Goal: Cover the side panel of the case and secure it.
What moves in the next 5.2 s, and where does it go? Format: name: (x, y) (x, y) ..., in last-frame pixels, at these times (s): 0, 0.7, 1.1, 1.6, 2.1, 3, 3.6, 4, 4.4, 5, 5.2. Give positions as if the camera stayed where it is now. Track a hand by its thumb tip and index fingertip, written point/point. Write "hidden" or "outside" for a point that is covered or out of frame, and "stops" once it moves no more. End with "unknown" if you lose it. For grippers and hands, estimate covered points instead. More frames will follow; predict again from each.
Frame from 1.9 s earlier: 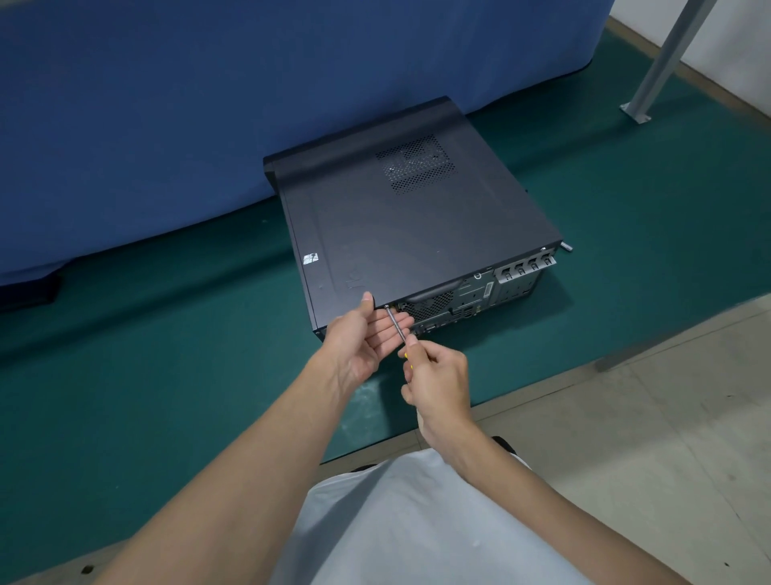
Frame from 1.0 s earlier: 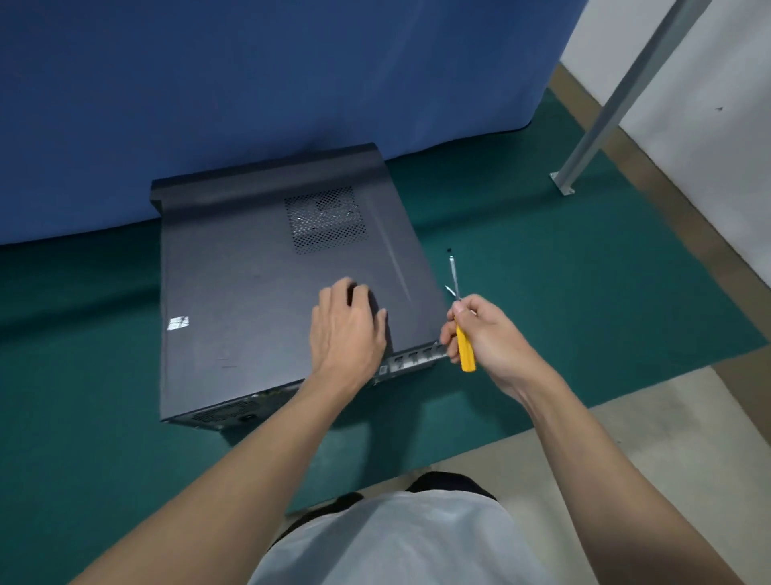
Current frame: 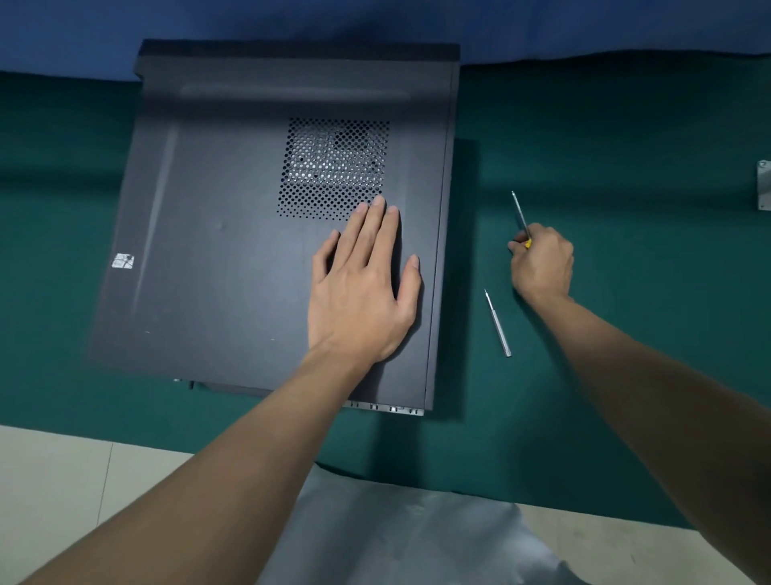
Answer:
yellow-handled screwdriver: (528, 241) (506, 387) (417, 482) (410, 431) (404, 424) (405, 423) (406, 461) (382, 487) (384, 479) (378, 497) (372, 500)
small black screw: (512, 239) (464, 367) (372, 454) (376, 419) (374, 407) (379, 404) (380, 407) (380, 409) (380, 407) (384, 410) hidden
left hand: (407, 258)/(386, 207) (369, 343)/(362, 289) (351, 432)/(364, 442) (371, 431)/(382, 426) (368, 417)/(383, 410) (378, 409)/(387, 418) (380, 412)/(394, 406) (382, 414)/(390, 418) (382, 413)/(393, 417) (386, 413)/(395, 418) (388, 413)/(393, 418)
right hand: (517, 242)/(520, 243) (462, 366)/(464, 372) (382, 448)/(375, 461) (388, 419)/(386, 412) (388, 410)/(388, 405) (397, 415)/(389, 403) (390, 451)/(389, 456) (374, 477)/(359, 501) (379, 468)/(362, 491) (377, 476)/(354, 497) (361, 471)/(352, 490)

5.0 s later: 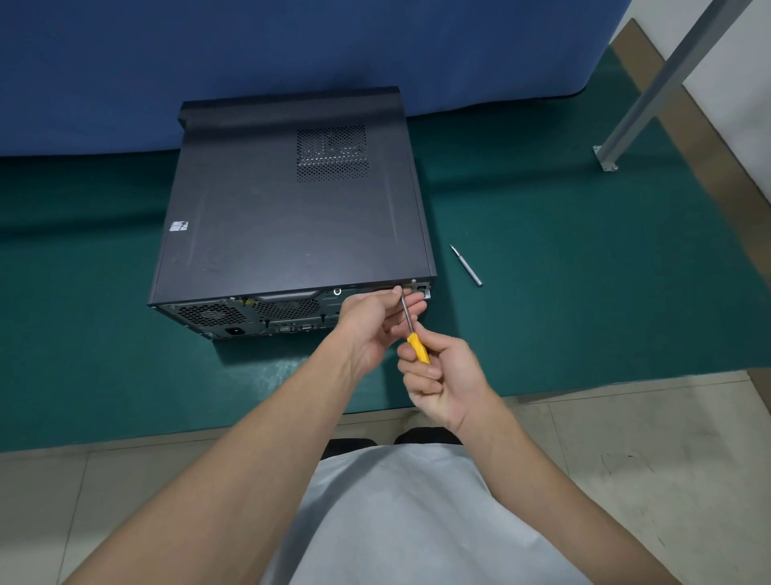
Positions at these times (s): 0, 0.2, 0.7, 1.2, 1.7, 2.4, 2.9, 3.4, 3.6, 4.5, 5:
left hand: (403, 294)/(411, 295) (404, 293)/(409, 296) (408, 293)/(410, 295) (411, 299)/(409, 295) (409, 296)/(409, 296) (403, 299)/(410, 295) (403, 294)/(408, 296) (408, 296)/(408, 296) (408, 298)/(411, 296) (391, 262)/(410, 296) (378, 263)/(408, 297)
right hand: (408, 328)/(396, 333) (396, 323)/(392, 340) (401, 324)/(395, 347) (401, 329)/(407, 346) (403, 332)/(397, 354) (407, 328)/(397, 341) (393, 335)/(395, 354) (399, 336)/(400, 354) (402, 335)/(389, 341) (408, 332)/(403, 366) (404, 334)/(392, 349)

